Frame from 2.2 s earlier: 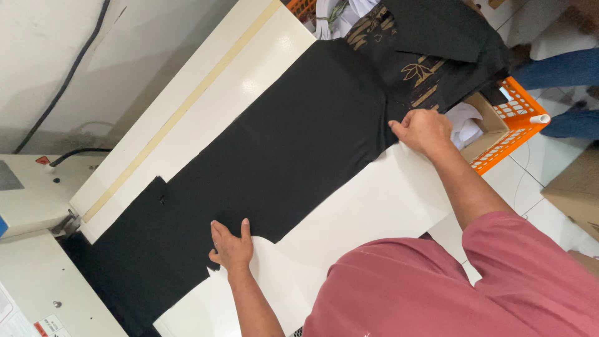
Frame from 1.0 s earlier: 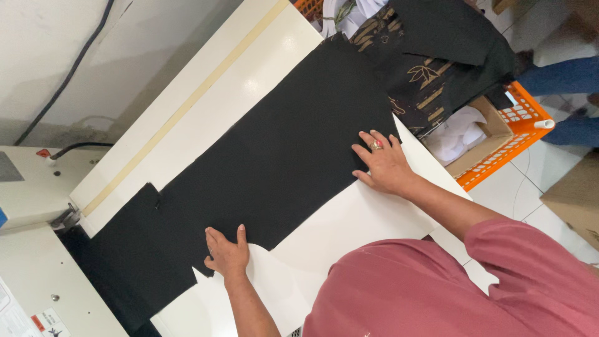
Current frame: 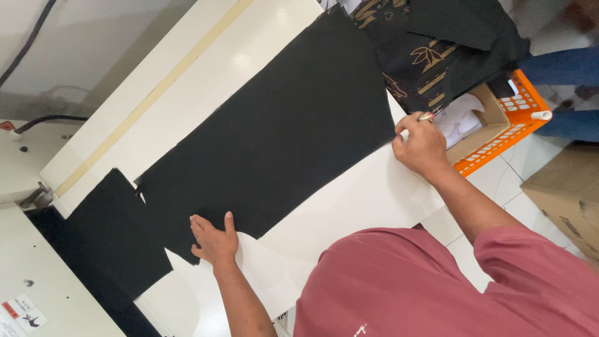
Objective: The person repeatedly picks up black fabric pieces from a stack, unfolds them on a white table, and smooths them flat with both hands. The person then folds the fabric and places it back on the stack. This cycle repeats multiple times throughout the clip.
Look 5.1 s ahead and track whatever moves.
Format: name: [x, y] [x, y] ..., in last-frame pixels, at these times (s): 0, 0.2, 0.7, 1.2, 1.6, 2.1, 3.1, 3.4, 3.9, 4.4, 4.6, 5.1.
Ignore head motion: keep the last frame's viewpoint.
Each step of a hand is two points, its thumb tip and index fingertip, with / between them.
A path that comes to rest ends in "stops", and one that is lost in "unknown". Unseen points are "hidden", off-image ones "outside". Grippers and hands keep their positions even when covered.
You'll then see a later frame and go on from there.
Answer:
black fabric panel: [271, 131] [269, 130] [257, 144] [254, 150] [252, 145] [253, 151] [260, 141] [263, 143] [264, 145] [251, 148] [246, 150] [234, 157]
left hand: [229, 214]/[195, 216] [227, 216]/[194, 218] [223, 222]/[191, 225] [221, 224]/[189, 227] [220, 225]/[187, 228] [220, 225]/[190, 230] [176, 194]/[151, 208] [146, 187]/[120, 204] [166, 190]/[136, 206] [166, 196]/[143, 214] [161, 198]/[138, 216] [181, 200]/[155, 216]
right hand: [397, 137]/[399, 132] [379, 139]/[381, 128] [308, 111]/[310, 106] [316, 65]/[312, 59] [313, 28]/[304, 17] [320, 39]/[312, 20] [367, 116]/[371, 102] [370, 119]/[371, 99] [380, 112]/[385, 101] stops

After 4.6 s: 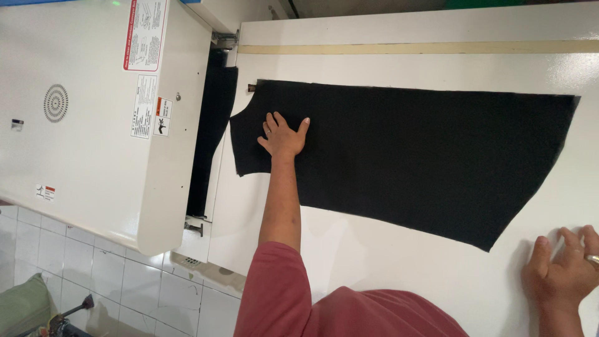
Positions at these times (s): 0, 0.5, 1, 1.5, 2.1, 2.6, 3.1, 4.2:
black fabric panel: [402, 154] [395, 152] [381, 146] [371, 141] [361, 139] [351, 139] [340, 136] [323, 135]
left hand: [308, 121]/[276, 114] [324, 140]/[291, 129] [317, 142]/[284, 131] [308, 136]/[277, 129] [301, 134]/[270, 128] [295, 133]/[264, 127] [288, 131]/[258, 127] [440, 144]/[415, 100]
right hand: [549, 250]/[566, 246] [549, 251]/[566, 246] [548, 249]/[564, 243] [549, 250]/[565, 246] [550, 245]/[570, 242] [550, 245]/[569, 243] [551, 243]/[572, 241] [553, 239]/[576, 237]

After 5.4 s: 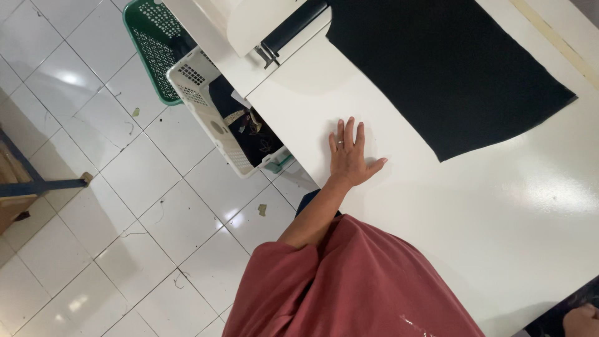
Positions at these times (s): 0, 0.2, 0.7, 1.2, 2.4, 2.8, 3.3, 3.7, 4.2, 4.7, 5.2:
black and batik fabric panel: hidden hidden hidden [543, 218] [510, 214] [522, 217] [534, 222] [528, 219] [535, 209] [500, 197] [480, 184]
left hand: [384, 161]/[360, 123] [384, 161]/[360, 123] [383, 163]/[360, 124] [382, 165]/[360, 126] [368, 157]/[356, 119] [366, 154]/[355, 117] [367, 153]/[356, 117] [366, 156]/[355, 118] [410, 179]/[414, 144] [474, 173]/[470, 174] [383, 77]/[385, 73]

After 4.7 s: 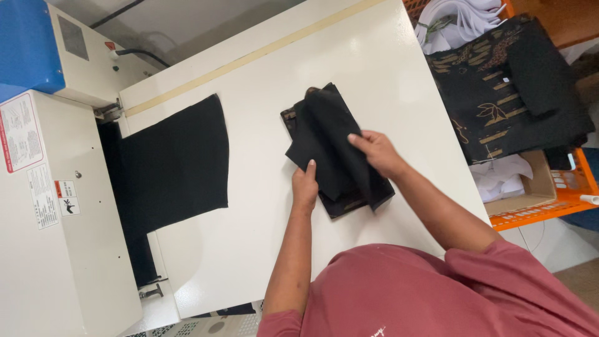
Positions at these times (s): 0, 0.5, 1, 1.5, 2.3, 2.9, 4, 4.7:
black and batik fabric panel: [337, 150] [318, 163] [300, 172] [317, 187] [310, 192] [309, 191] [303, 196] [299, 187]
left hand: [311, 162]/[315, 159] [200, 216]/[200, 210] [173, 239]/[174, 234] [191, 249]/[174, 249] [229, 238]/[205, 237] [229, 239]/[205, 238] [227, 243]/[203, 241] [228, 238]/[202, 236]
right hand: [354, 137]/[351, 144] [433, 106]/[441, 96] [388, 95]/[403, 79] [419, 110]/[429, 103] [399, 95]/[401, 87] [392, 106]/[397, 102] [397, 97]/[413, 91] [417, 184]/[430, 177]

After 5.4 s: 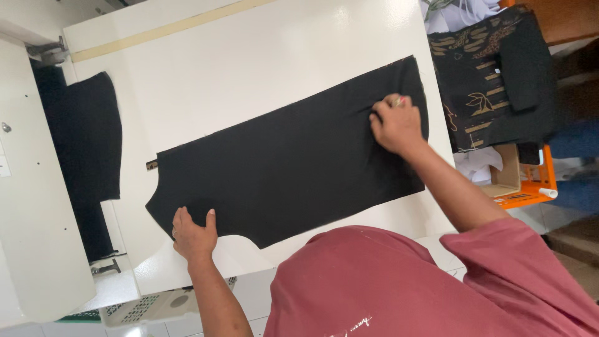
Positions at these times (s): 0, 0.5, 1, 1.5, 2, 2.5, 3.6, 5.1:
black and batik fabric panel: [292, 164] [293, 163] [296, 156] [298, 166] [299, 175] [287, 168] [267, 162] [210, 138]
left hand: [213, 211]/[183, 207] [215, 212]/[186, 208] [213, 210]/[182, 205] [209, 208]/[182, 205] [213, 199]/[183, 195] [213, 200]/[179, 197] [242, 162]/[203, 161] [169, 138]/[138, 142]
right hand: [373, 118]/[376, 110] [357, 115]/[369, 86] [402, 170]/[402, 169] [410, 211]/[412, 209] [379, 115]/[398, 83] [383, 153]/[405, 122] [408, 138]/[424, 126] [407, 139]/[426, 126]

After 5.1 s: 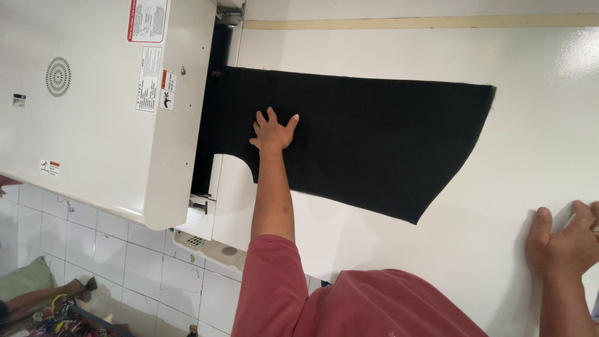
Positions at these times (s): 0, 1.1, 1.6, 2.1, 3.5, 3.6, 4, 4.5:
black and batik fabric panel: [346, 136] [320, 126] [341, 117] [345, 120] stops
black and batik fabric panel: outside outside outside outside [578, 188] [579, 188] outside outside
left hand: [297, 117]/[269, 109] [432, 158]/[411, 114] [371, 189]/[341, 158] [352, 189]/[325, 168] [367, 165]/[369, 151] [366, 167]/[371, 151] [391, 176]/[391, 159] [381, 183]/[379, 166]
right hand: [545, 217]/[578, 213] [537, 208]/[563, 204] [534, 202]/[566, 199] outside [385, 206]/[387, 197] [395, 205]/[396, 195] [589, 181]/[578, 167] outside/[589, 171]

